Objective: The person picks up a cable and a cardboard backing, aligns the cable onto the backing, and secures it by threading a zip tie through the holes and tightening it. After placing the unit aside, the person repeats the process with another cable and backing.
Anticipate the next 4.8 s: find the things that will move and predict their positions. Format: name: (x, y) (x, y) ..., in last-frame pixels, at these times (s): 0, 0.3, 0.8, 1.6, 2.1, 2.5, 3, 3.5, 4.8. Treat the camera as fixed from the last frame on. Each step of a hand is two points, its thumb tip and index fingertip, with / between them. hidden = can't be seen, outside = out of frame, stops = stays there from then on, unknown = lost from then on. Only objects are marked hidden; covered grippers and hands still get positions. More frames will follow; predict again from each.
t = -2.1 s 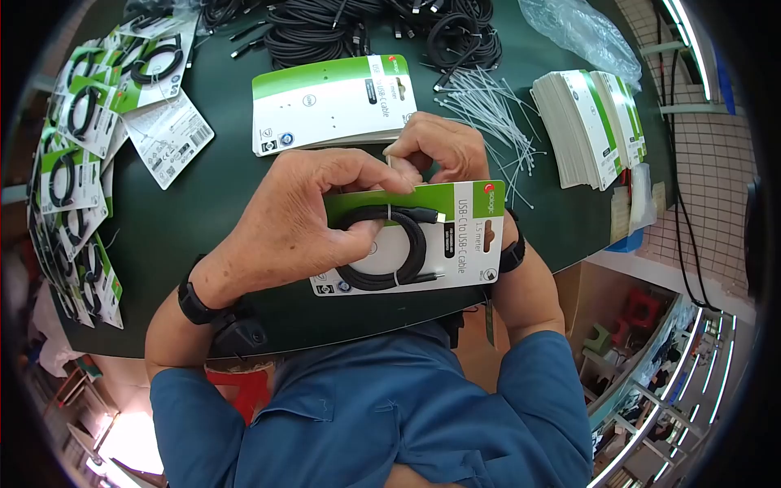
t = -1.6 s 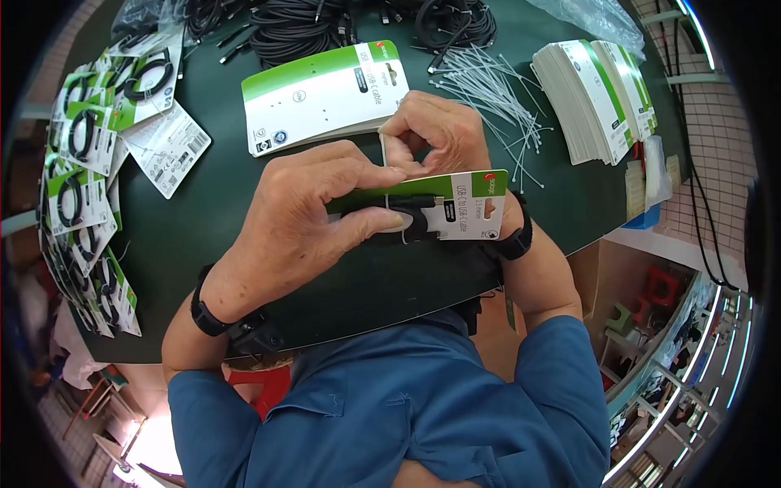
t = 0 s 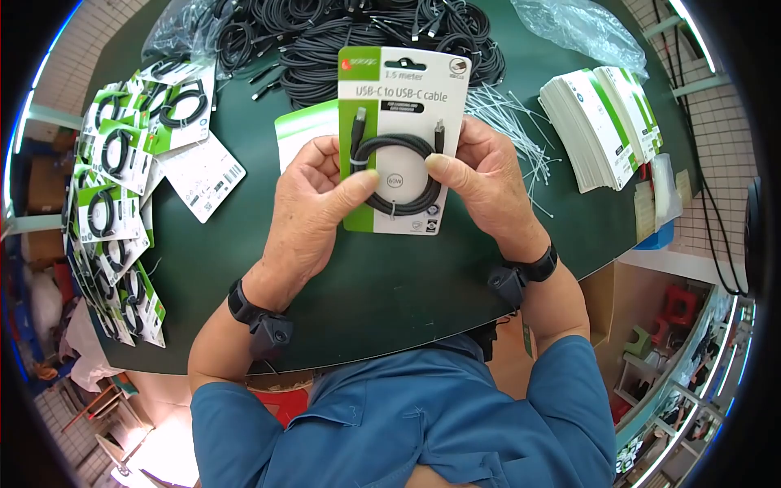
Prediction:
green and white card with coiled black cable: (399, 144) (409, 148) (365, 179) (369, 175) (396, 200) (392, 201) (380, 176) (383, 178) (412, 243)
left hand: (377, 174)/(365, 143) (394, 192)/(390, 159) (356, 174)/(304, 100) (358, 171)/(349, 139) (386, 196)/(374, 164) (386, 196)/(375, 165) (366, 182)/(352, 142) (358, 168)/(358, 134) (386, 283)/(389, 220)
right hand: (430, 160)/(416, 120) (435, 153)/(421, 114) (444, 203)/(447, 187) (441, 172)/(450, 114) (408, 190)/(387, 175) (410, 181)/(405, 169) (456, 147)/(452, 142) (498, 136)/(503, 129) (490, 126)/(492, 125)

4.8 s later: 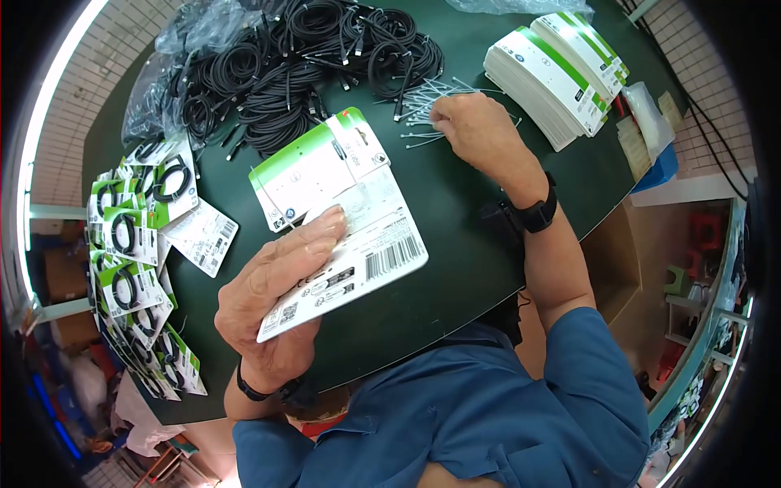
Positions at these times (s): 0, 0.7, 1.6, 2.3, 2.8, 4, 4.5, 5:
green and white card with coiled black cable: (345, 254) (322, 217) (322, 190) (310, 182) (308, 193) (322, 235) (321, 246) (333, 239)
white zip tie: hidden hidden hidden (398, 116) (426, 222) (382, 244) (321, 282) (336, 257)
left hand: (331, 292)/(323, 240) (305, 250)/(298, 205) (322, 227)/(312, 190) (331, 212)/(315, 204) (330, 224)/(314, 224) (333, 274)/(333, 260) (302, 246)/(303, 213) (279, 198)/(298, 170)
right hand: (438, 118)/(442, 117) (432, 132)/(437, 129) (434, 116)/(432, 113) (409, 142)/(406, 135) (406, 230)/(412, 215) (382, 253)/(368, 245) (394, 197)/(387, 148) (357, 227)/(325, 233)

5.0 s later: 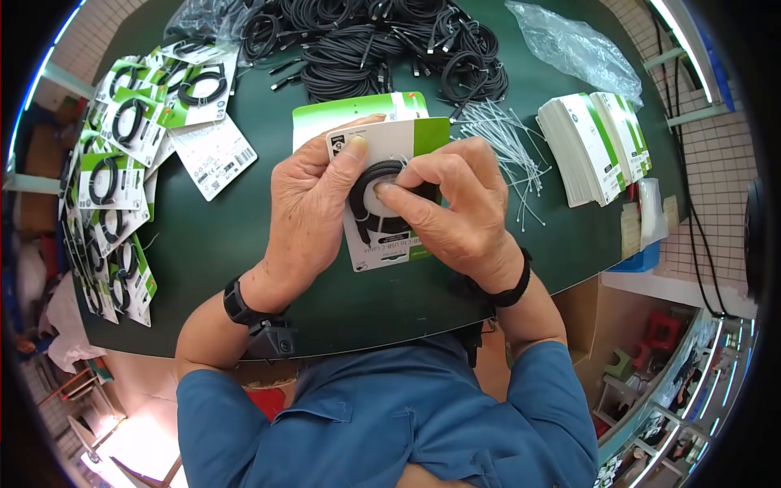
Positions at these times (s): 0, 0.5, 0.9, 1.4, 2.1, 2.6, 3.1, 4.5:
green and white card with coiled black cable: (388, 201) (395, 197) (391, 185) (388, 184) (394, 197) stops
white zip tie: (381, 220) (405, 213) (405, 223) (412, 232) (419, 222) (444, 152) (435, 169) (415, 198)
left hand: (356, 138)/(379, 122) (390, 187)/(394, 148) (375, 172)/(383, 139) (368, 167)/(377, 137) (377, 169)/(384, 142) (386, 176)/(395, 152) (386, 173)/(396, 153) (388, 179)/(396, 158)
right hand: (407, 200)/(387, 192) (406, 187)/(406, 183) (409, 219)/(408, 207) (393, 238)/(412, 228) (400, 214)/(419, 209) (422, 176)/(433, 167) (419, 200)/(417, 187) (423, 195)/(420, 183)

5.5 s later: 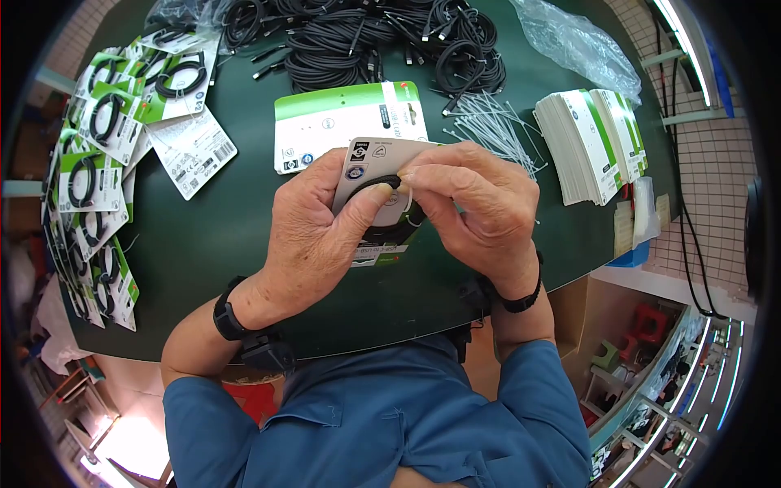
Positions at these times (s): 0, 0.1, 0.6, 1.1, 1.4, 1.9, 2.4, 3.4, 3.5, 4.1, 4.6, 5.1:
green and white card with coiled black cable: (388, 210) (385, 206) (391, 224) (388, 228) (382, 223) (391, 236) (384, 234) (320, 193) (267, 162) (63, 106) (107, 72) (107, 72)
white zip tie: (408, 201) (408, 196) (418, 219) (423, 221) (416, 213) (408, 180) (405, 225) hidden hidden hidden hidden hidden
left hand: (383, 188)/(389, 158) (382, 186)/(388, 156) (399, 215)/(404, 178) (402, 217)/(403, 178) (396, 208)/(399, 173) (402, 224)/(403, 181) (410, 239)/(402, 195) (302, 162)/(295, 133) (224, 114)/(226, 90) (71, 96)/(49, 90) (336, 17)/(339, 5) outside
right hand: (411, 183)/(411, 172) (419, 182)/(422, 167) (429, 161)/(409, 157) (431, 184)/(417, 186) (427, 173)/(420, 180) (409, 161)/(414, 163) (409, 157)/(426, 162) (509, 115)/(515, 126) (504, 118)/(509, 129) (465, 133)/(476, 141) (444, 146)/(458, 151) (444, 155)/(456, 159)

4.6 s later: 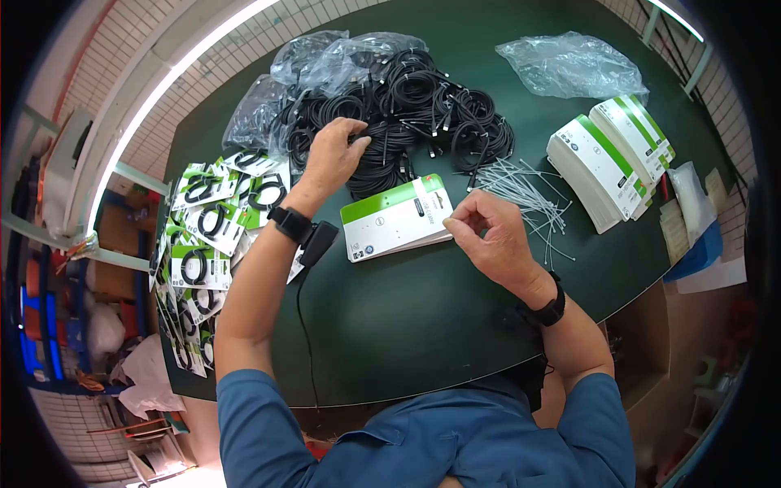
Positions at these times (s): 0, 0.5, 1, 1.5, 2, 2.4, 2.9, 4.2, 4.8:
coiled black cable: hidden (334, 111) (428, 285) (421, 287) (423, 288) (418, 254) (431, 202) (418, 232) (414, 254)
left hand: (364, 139)/(363, 127) (340, 103)/(343, 110) (433, 247)/(438, 273) (423, 253)/(431, 279) (426, 246)/(425, 261) (387, 213)/(400, 214) (398, 228)/(410, 196) (384, 211)/(419, 212) (412, 255)/(421, 241)
right hand: (450, 223)/(461, 223) (446, 230)/(455, 230) (454, 227)/(461, 231) (435, 251)/(445, 251) (428, 255)/(420, 245) (446, 228)/(424, 222) (471, 199)/(441, 193) (451, 209)/(423, 212) (423, 248)/(430, 267)

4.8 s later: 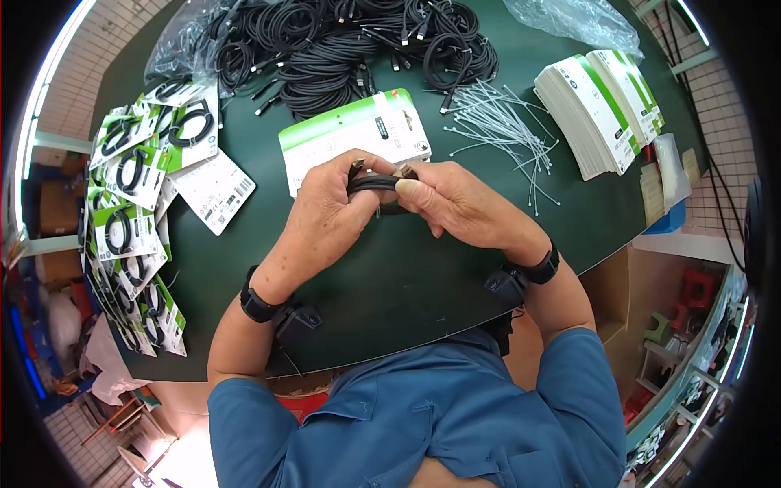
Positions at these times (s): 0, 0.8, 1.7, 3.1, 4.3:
coiled black cable: (381, 189) (399, 149) (394, 151) (409, 188) (448, 109)
left hand: (377, 190)/(388, 172) (374, 184)/(319, 115) (419, 203)/(438, 182) (394, 243)/(423, 233) (340, 169)/(342, 115)
right hand: (398, 183)/(403, 207) (423, 154)/(424, 184) (426, 163)/(412, 125) (441, 235)/(432, 208) (454, 149)/(456, 130)

